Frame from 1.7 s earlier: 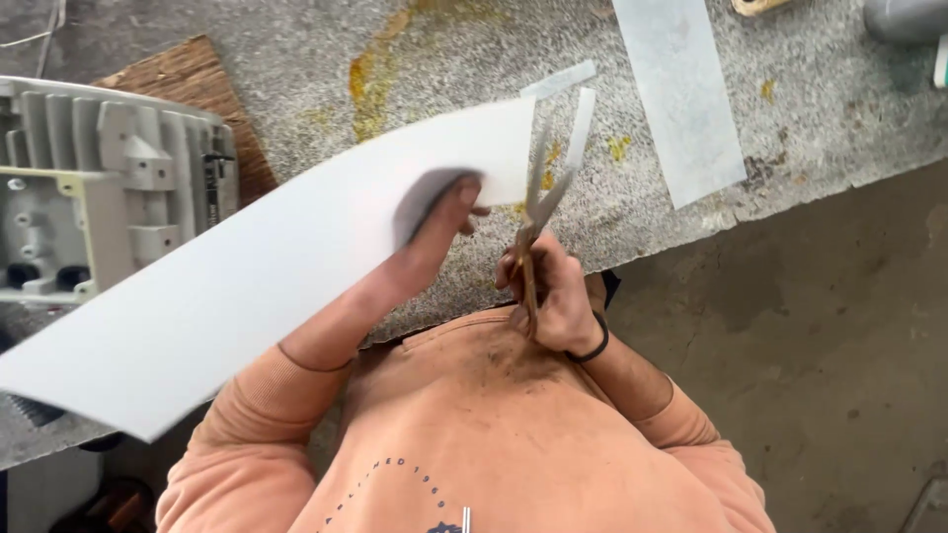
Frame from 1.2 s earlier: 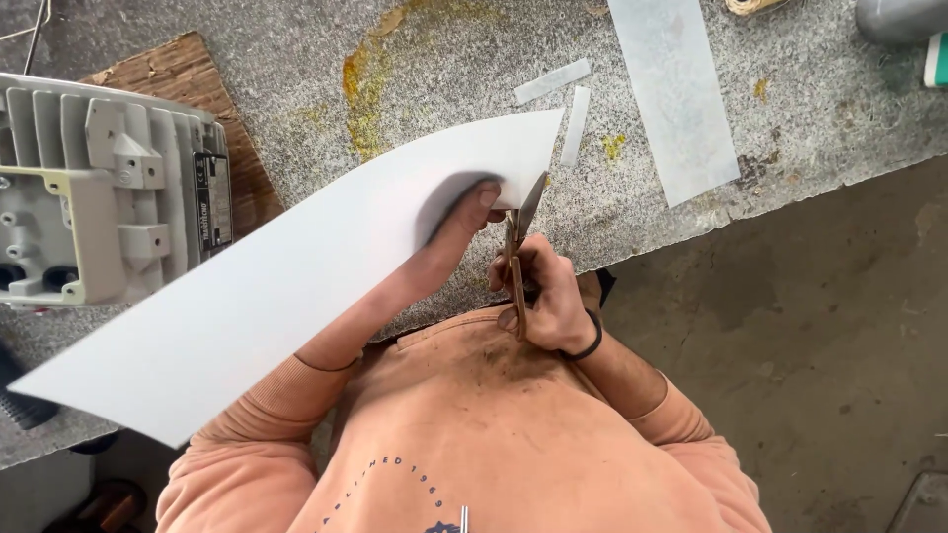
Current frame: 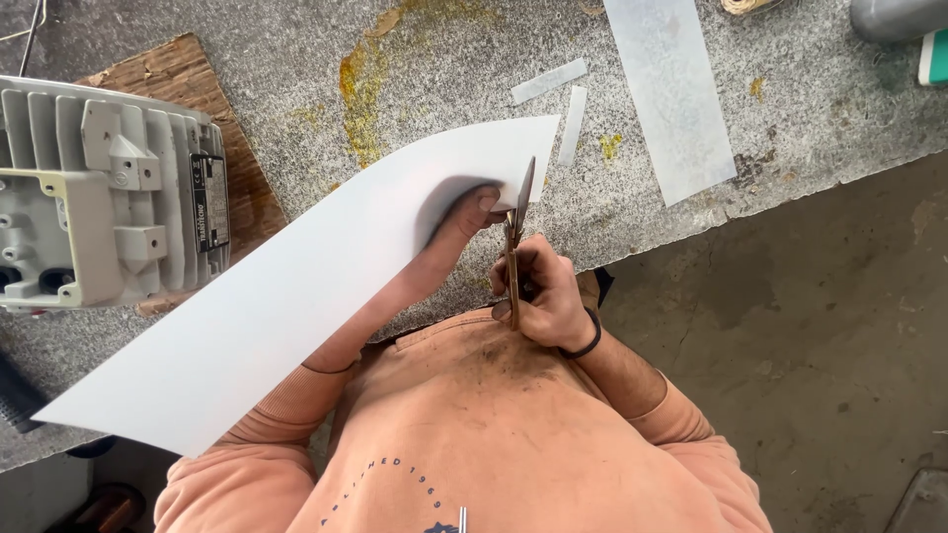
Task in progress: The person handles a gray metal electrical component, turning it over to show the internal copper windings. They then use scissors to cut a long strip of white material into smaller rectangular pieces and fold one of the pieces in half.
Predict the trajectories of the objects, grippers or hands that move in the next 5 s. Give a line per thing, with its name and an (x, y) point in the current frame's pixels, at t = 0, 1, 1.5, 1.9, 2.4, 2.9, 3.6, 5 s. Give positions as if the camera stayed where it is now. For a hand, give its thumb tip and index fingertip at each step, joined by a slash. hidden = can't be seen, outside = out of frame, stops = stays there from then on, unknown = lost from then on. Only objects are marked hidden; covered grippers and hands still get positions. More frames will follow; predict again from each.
long white plastic sheet: (301, 284) (302, 275) (301, 272) (349, 292) (272, 250) (314, 261) stops
brass-handled scissors: (514, 240) (521, 229) (525, 226) (574, 213) (524, 232) (510, 242) (510, 244) (515, 229)
left hand: (488, 201)/(507, 185) (494, 212)/(513, 210) (495, 222)/(510, 216) (509, 278)/(525, 255) (469, 192)/(485, 187) (491, 201)/(512, 201) (491, 202)/(514, 201) (498, 219)/(513, 221)
right hand: (490, 304)/(509, 264) (501, 287)/(514, 265) (505, 283)/(516, 265) (521, 276)/(541, 251) (499, 302)/(510, 260) (487, 309)/(504, 261) (489, 317)/(506, 266) (499, 279)/(510, 267)

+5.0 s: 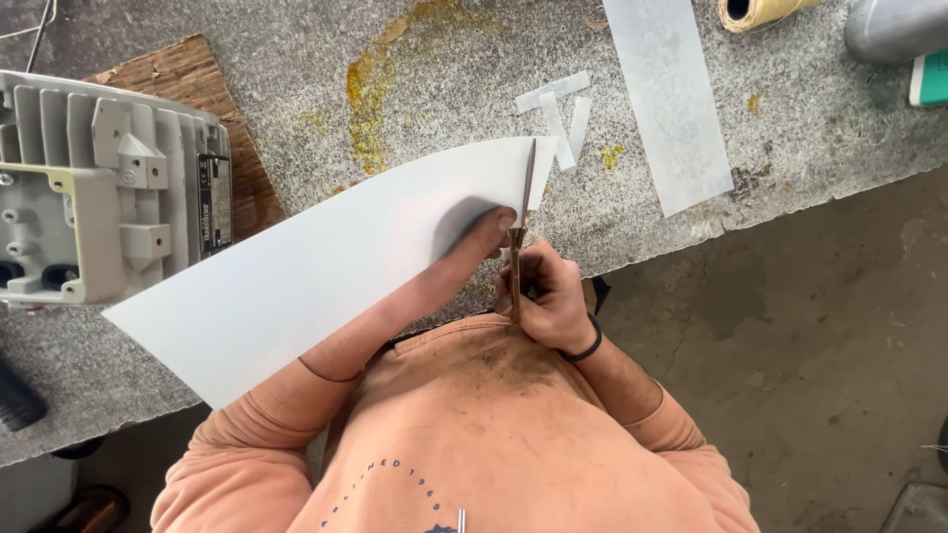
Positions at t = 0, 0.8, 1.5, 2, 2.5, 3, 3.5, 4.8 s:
long white plastic sheet: (323, 264) (289, 235) (357, 267) (377, 271) (310, 236) (341, 252) (346, 258) (338, 247)
brass-handled scissors: (518, 234) (511, 243) (546, 204) (549, 213) (521, 239) stops
left hand: (503, 223)/(517, 226) (473, 227)/(480, 234) (510, 279)/(516, 274) (505, 279)/(504, 259) (475, 206)/(481, 198) (495, 208)/(508, 197) (498, 210)/(514, 199) (504, 225)/(513, 230)
right hand: (502, 284)/(512, 272) (507, 321)/(508, 273) (550, 294)/(529, 233) (512, 282)/(527, 253) (504, 308)/(512, 267) (500, 325)/(507, 267) (498, 326)/(507, 265) (498, 304)/(511, 268)

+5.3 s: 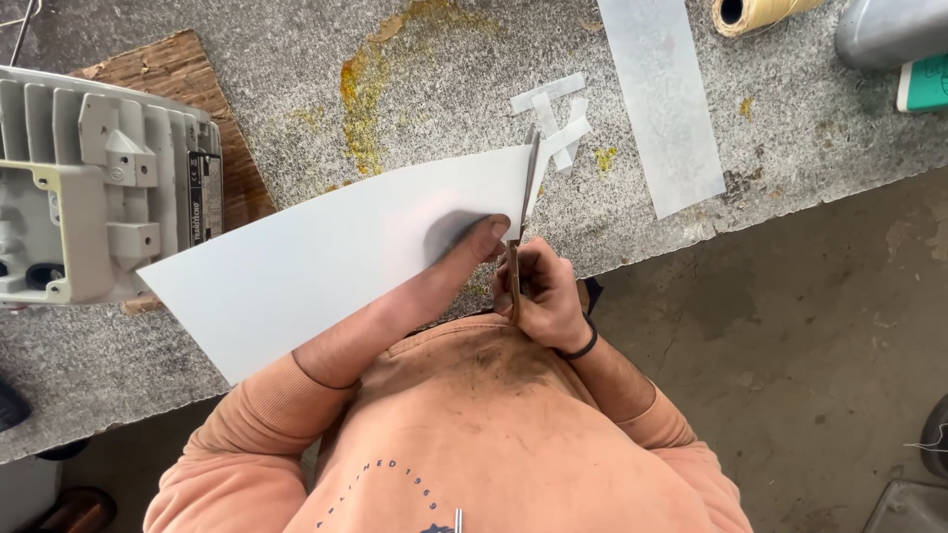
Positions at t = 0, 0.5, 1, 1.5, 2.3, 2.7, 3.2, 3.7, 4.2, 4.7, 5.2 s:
long white plastic sheet: (333, 255) (372, 301) (313, 237) (347, 251) (349, 257) (344, 259) (363, 270) (354, 268) (396, 298) (345, 237) (353, 240)
brass-handled scissors: (518, 237) (545, 227) (502, 248) (499, 252) (502, 252) (502, 246) (511, 249) (509, 239) (559, 226) (495, 254) (495, 250)
left hand: (497, 227)/(508, 230) (495, 296)/(499, 270) (447, 194)/(462, 180) (469, 205)/(470, 198) (469, 218)/(469, 197) (468, 212)/(463, 200) (481, 232)/(476, 217) (483, 231)/(486, 232) (484, 280)/(487, 259) (460, 205)/(475, 195) (469, 207)/(474, 206)
right hand: (498, 287)/(509, 270) (501, 292)/(521, 263) (486, 315)/(495, 270) (478, 320)/(492, 271) (481, 314)/(496, 274) (484, 299)/(496, 276) (493, 311)/(502, 273) (490, 293)/(503, 276) (507, 284)/(530, 261) (476, 323)/(489, 272) (475, 319)/(489, 272)

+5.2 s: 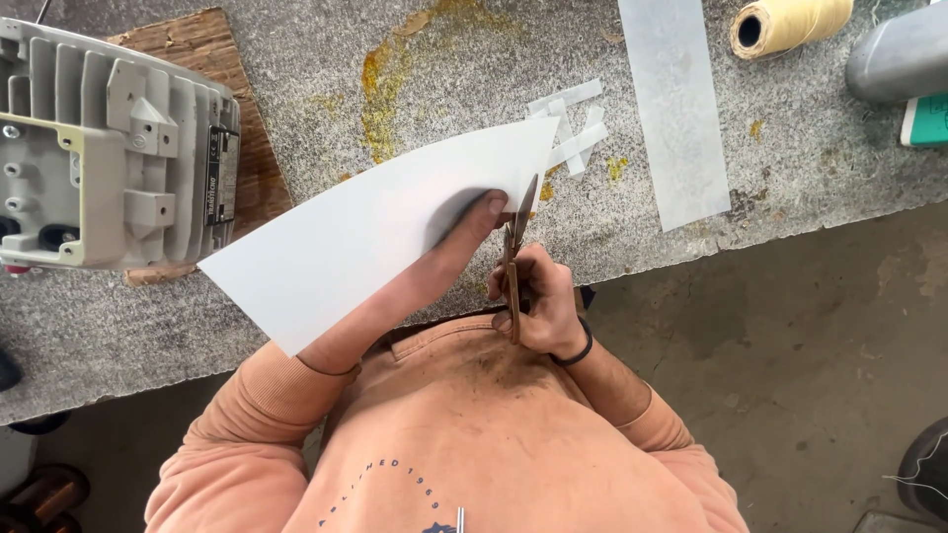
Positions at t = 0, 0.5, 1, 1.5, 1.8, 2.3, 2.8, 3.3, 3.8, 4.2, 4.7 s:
long white plastic sheet: (378, 227) (386, 232) (382, 229) (381, 233) (386, 241) (391, 252) (398, 280) (413, 277) (370, 216) (393, 233) (398, 236)
brass-handled scissors: (512, 249) (514, 250) (515, 240) (516, 239) (522, 240) (525, 240) (567, 227) (588, 231) (508, 259) stops
left hand: (499, 203)/(501, 202) (501, 205)/(501, 195) (497, 201)/(492, 193) (505, 206)/(502, 196) (507, 215)/(502, 210) (508, 232)/(501, 225) (507, 283)/(518, 256) (504, 292)/(508, 266) (487, 200)/(489, 197) (499, 214)/(500, 214) (498, 215)/(501, 213)
right hand: (488, 317)/(504, 270) (490, 316)/(506, 272) (492, 302)/(509, 276) (499, 290)/(511, 277) (501, 291)/(514, 275) (504, 288)/(515, 272) (515, 287)/(535, 264) (523, 279)/(550, 259) (490, 331)/(496, 272) (490, 323)/(499, 268) (486, 319)/(503, 272)

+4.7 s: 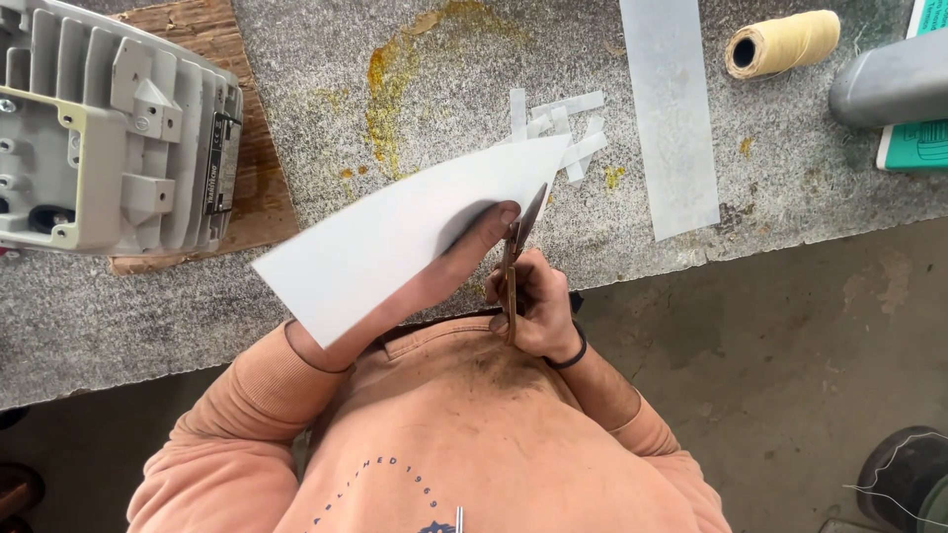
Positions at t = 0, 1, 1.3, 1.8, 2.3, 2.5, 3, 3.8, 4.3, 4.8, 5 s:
long white plastic sheet: (406, 232) (406, 236) (401, 236) (405, 247) (371, 254) (406, 285) (390, 235) (409, 210) (411, 212) (411, 217) (419, 225)
brass-handled scissors: (512, 255) (518, 246) (518, 244) (521, 242) (520, 245) (551, 239) (542, 227) (507, 250) (506, 251) (507, 245) (513, 244)
left hand: (508, 216)/(509, 214) (513, 226)/(515, 218) (515, 224)/(515, 220) (518, 237)/(517, 240) (497, 251)/(501, 245) (497, 296)/(500, 268) (483, 234)/(488, 212) (506, 207)/(508, 210) (507, 205)/(510, 209) (508, 207)/(508, 218) (509, 218)/(510, 222)
right hand: (485, 320)/(502, 274) (490, 302)/(508, 277) (492, 299)/(509, 277) (497, 293)/(511, 278) (492, 301)/(506, 279) (504, 294)/(526, 270) (507, 289)/(520, 264) (480, 319)/(497, 266) (482, 320)/(497, 268) (488, 292)/(501, 275) (487, 302)/(502, 273)

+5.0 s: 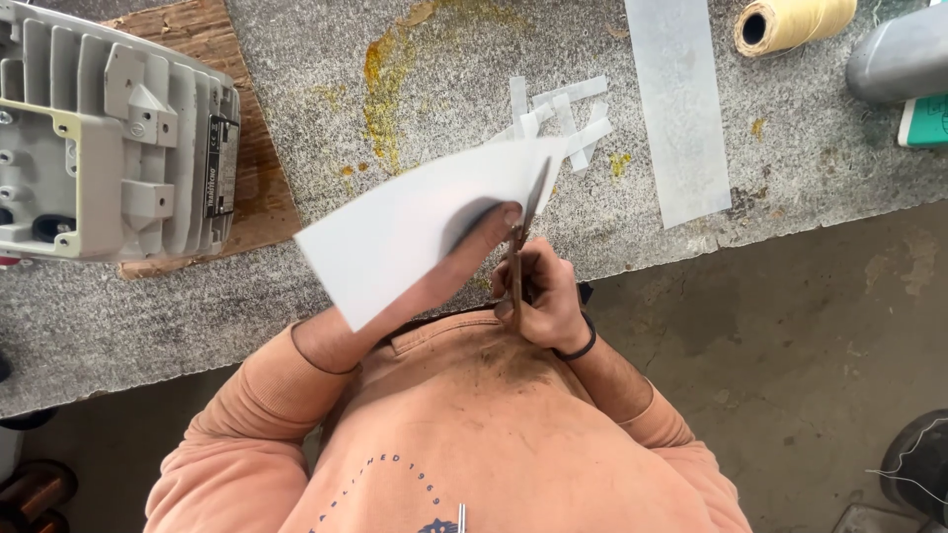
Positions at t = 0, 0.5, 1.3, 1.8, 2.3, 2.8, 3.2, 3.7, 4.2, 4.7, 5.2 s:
long white plastic sheet: (422, 222) (414, 229) (431, 265) (406, 186) (429, 197) (433, 202) (427, 205) (437, 223) (423, 238) (446, 253) (432, 178)
brass-handled scissors: (520, 238) (520, 237) (571, 226) (504, 258) (511, 250) (512, 246) (513, 239) (523, 241) (542, 221) (587, 213) (514, 244)
left hand: (513, 213)/(514, 217) (512, 219)/(508, 232) (493, 298)/(494, 278) (486, 198)/(499, 201) (494, 196)/(505, 202) (496, 200)/(512, 204) (497, 202)/(510, 207) (511, 219)/(516, 229) (504, 240)/(510, 236) (492, 258)/(497, 242) (503, 194)/(512, 196)
right hand: (495, 298)/(509, 268) (500, 287)/(513, 272) (515, 281)/(540, 261) (490, 329)/(500, 273) (489, 320)/(501, 264) (485, 313)/(504, 269) (497, 289)/(507, 274) (497, 293)/(514, 273) (510, 289)/(525, 263) (532, 276)/(549, 248) (487, 313)/(503, 261)

